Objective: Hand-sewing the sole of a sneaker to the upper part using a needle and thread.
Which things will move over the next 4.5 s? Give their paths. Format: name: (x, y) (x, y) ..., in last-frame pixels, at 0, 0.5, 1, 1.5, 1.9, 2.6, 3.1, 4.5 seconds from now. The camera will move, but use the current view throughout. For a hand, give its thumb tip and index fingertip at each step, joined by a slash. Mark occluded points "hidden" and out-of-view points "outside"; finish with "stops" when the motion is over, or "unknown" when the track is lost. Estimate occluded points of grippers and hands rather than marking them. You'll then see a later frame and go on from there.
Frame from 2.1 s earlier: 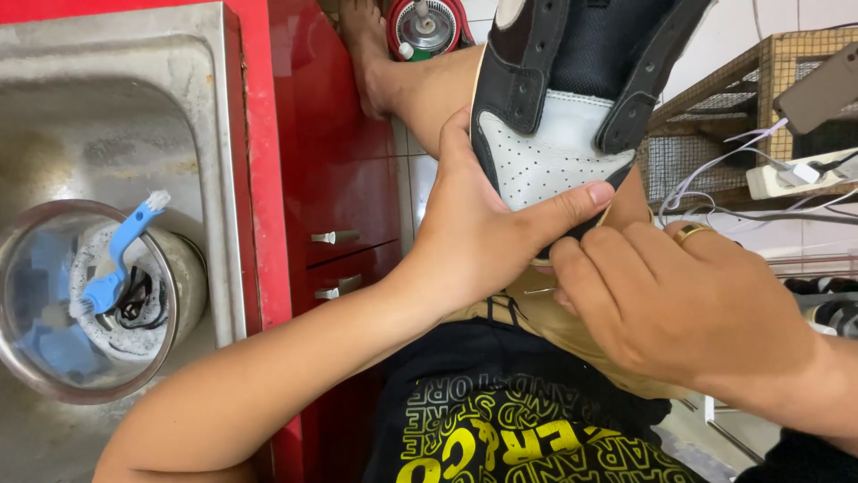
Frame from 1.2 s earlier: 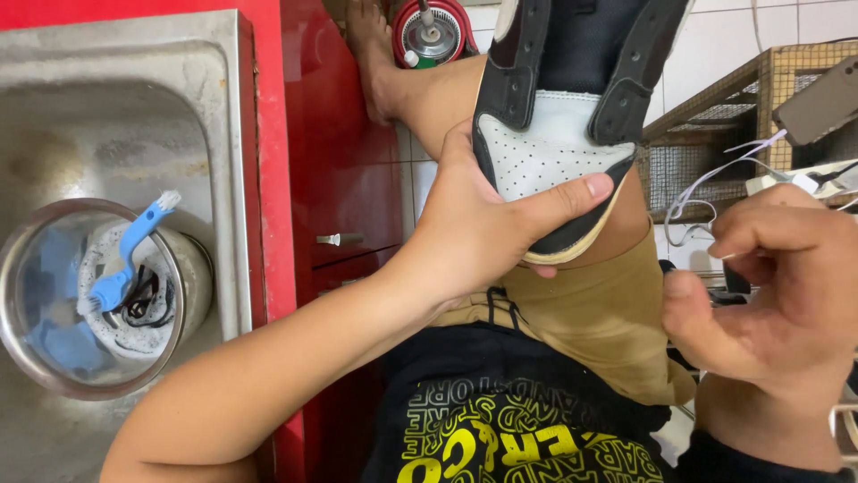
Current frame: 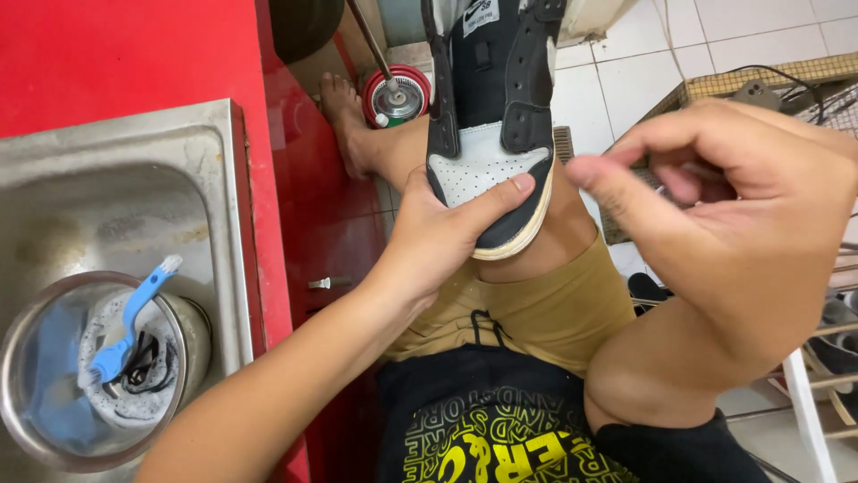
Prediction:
black and grey sneaker: (485, 118) (491, 142) (494, 151) (493, 156) (490, 157) (494, 156) (496, 153) (493, 148)
thin metal hooked needle tool: hidden hidden (615, 177) (619, 213) (621, 241) (619, 254) (632, 228) (641, 229)
left hand: (526, 181)/(506, 145) (524, 205)/(503, 156) (542, 222)/(462, 161) (539, 215)/(459, 167) (540, 210)/(466, 165) (544, 209)/(467, 160) (550, 224)/(465, 156) (547, 223)/(460, 163)
right hand: (568, 139)/(616, 159) (598, 159)/(599, 167) (543, 192)/(556, 122) (664, 177)/(642, 173) (611, 247)/(586, 236) (600, 262)/(571, 253) (608, 227)/(594, 222) (614, 226)/(605, 224)

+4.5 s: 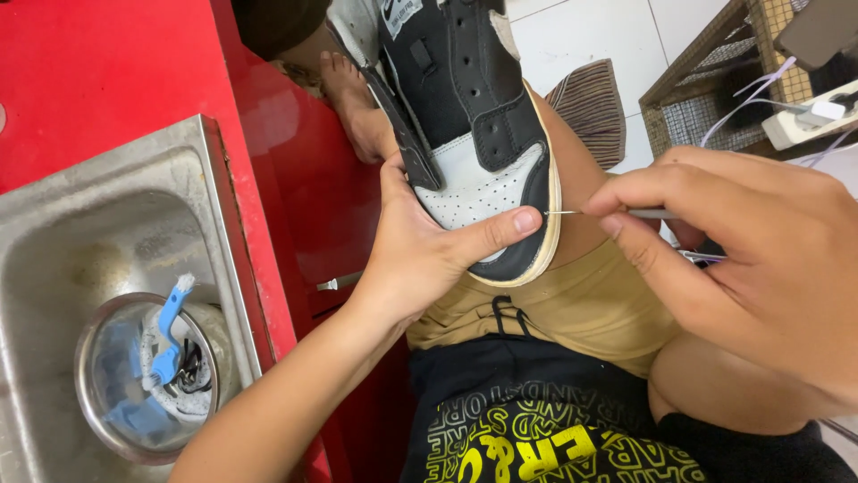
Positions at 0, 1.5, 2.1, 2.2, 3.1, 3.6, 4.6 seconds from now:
thin metal hooked needle tool: (641, 213) hidden hidden hidden (645, 207) (603, 237) (593, 248)
left hand: (525, 215)/(437, 147) (524, 215)/(434, 147) (526, 211)/(444, 134) (524, 210)/(435, 142) (516, 207)/(441, 137) (515, 203)/(440, 143) (517, 203)/(471, 135)
right hand: (607, 213)/(595, 211) (593, 180)/(600, 209) (630, 163)/(635, 203) (638, 184)/(656, 119) (620, 207)/(596, 199) (611, 241)/(564, 228) (602, 248)/(555, 241)

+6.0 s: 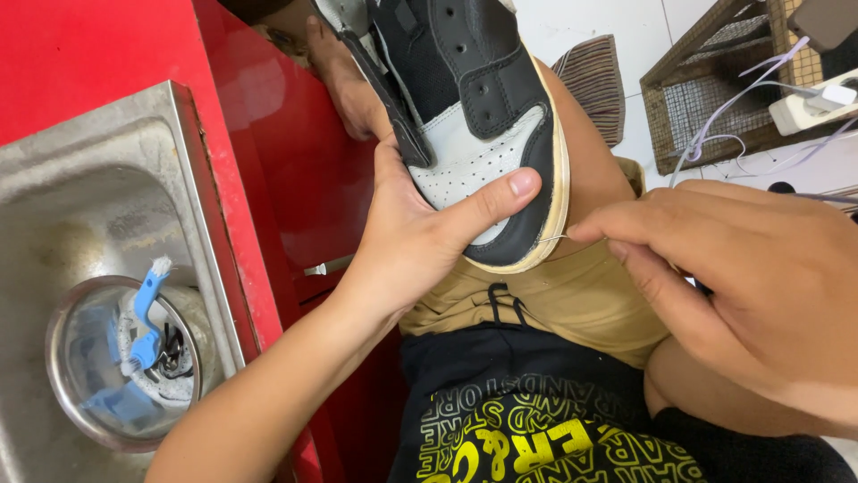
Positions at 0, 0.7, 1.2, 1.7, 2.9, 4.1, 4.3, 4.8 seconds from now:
thin metal hooked needle tool: (603, 239) (600, 241) (516, 309) (609, 242) (518, 292) (570, 233) (570, 233) (563, 240)
right hand: (629, 241)/(578, 229) (623, 253)/(577, 234) (593, 331)/(539, 303) (638, 251)/(584, 228) (601, 332)/(547, 287) (640, 259)/(589, 222) (642, 259)/(585, 224) (638, 277)/(575, 230)

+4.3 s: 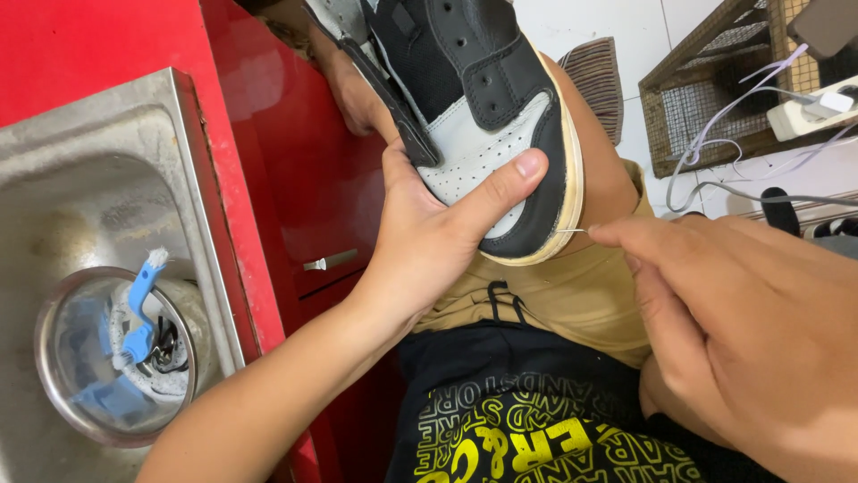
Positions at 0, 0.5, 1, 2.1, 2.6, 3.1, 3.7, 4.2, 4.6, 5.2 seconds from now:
thin metal hooked needle tool: (578, 231) (571, 237) (569, 243) (648, 250) (651, 247) (569, 266) (553, 253) (555, 339) (641, 266) (724, 176)
left hand: (526, 163)/(459, 109) (528, 164)/(453, 110) (529, 165)/(453, 113) (538, 168)/(467, 107) (535, 168)/(452, 114) (531, 167)/(446, 117) (533, 167)/(446, 117) (518, 155)/(494, 101) (520, 158)/(487, 95) (521, 159)/(465, 97)
right hand: (650, 258)/(593, 222) (646, 276)/(584, 228) (637, 277)/(591, 238) (633, 254)/(589, 246) (642, 251)/(601, 243) (557, 255)/(564, 241) (580, 231)/(583, 259) (572, 298)/(574, 331) (602, 258)/(602, 246) (693, 140)/(665, 127)

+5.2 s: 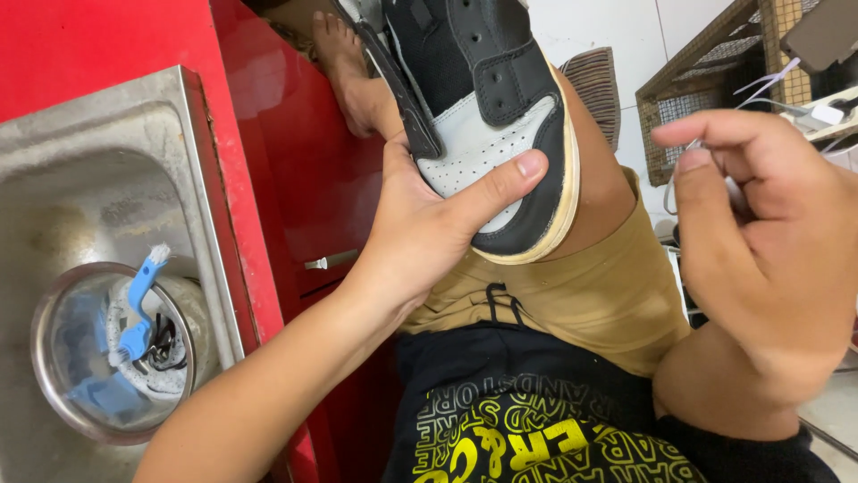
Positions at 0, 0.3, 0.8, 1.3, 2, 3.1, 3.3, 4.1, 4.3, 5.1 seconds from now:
thin metal hooked needle tool: (724, 181) (733, 189) (774, 145) (589, 241) (595, 261) (589, 260) (589, 261) (740, 296) (580, 257) (573, 247)
left hand: (530, 159)/(473, 99) (534, 161)/(475, 102) (533, 163)/(448, 118) (535, 163)/(469, 108) (534, 164)/(463, 112) (536, 166)/(457, 115) (536, 164)/(454, 117) (536, 166)/(451, 127) (534, 164)/(452, 121) (537, 162)/(454, 119)
right hand: (695, 145)/(667, 132) (636, 174)/(658, 182) (712, 117)/(731, 105) (619, 236)/(597, 232) (620, 247)/(584, 247) (627, 254)/(590, 246) (622, 253)/(585, 249) (699, 218)/(666, 203) (634, 274)/(601, 254) (625, 256)/(593, 245)

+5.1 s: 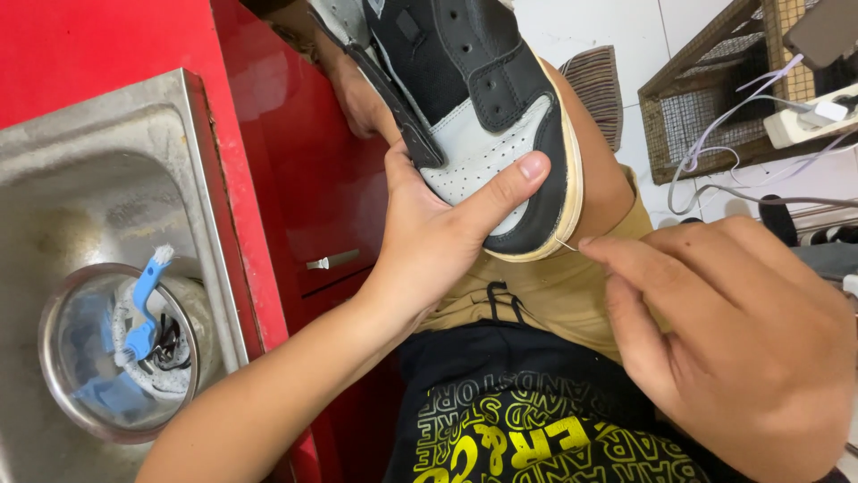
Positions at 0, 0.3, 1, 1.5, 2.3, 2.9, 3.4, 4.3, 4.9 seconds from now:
thin metal hooked needle tool: (570, 247) (591, 244) (572, 251) (575, 247) (574, 262) (545, 254) (601, 207) (551, 270) (596, 229)
left hand: (532, 163)/(451, 121) (531, 165)/(450, 121) (530, 161)/(451, 121) (528, 163)/(454, 119) (537, 170)/(449, 122) (539, 178)/(437, 125) (543, 180)/(445, 124) (540, 184)/(433, 118) (546, 185)/(433, 121)
right hand: (621, 255)/(589, 245) (633, 246)/(606, 237) (621, 248)/(587, 245) (622, 243)/(590, 244) (554, 250)/(571, 236) (568, 232)/(585, 246) (600, 215)/(618, 227) (573, 243)/(592, 247) (626, 216)/(637, 230)

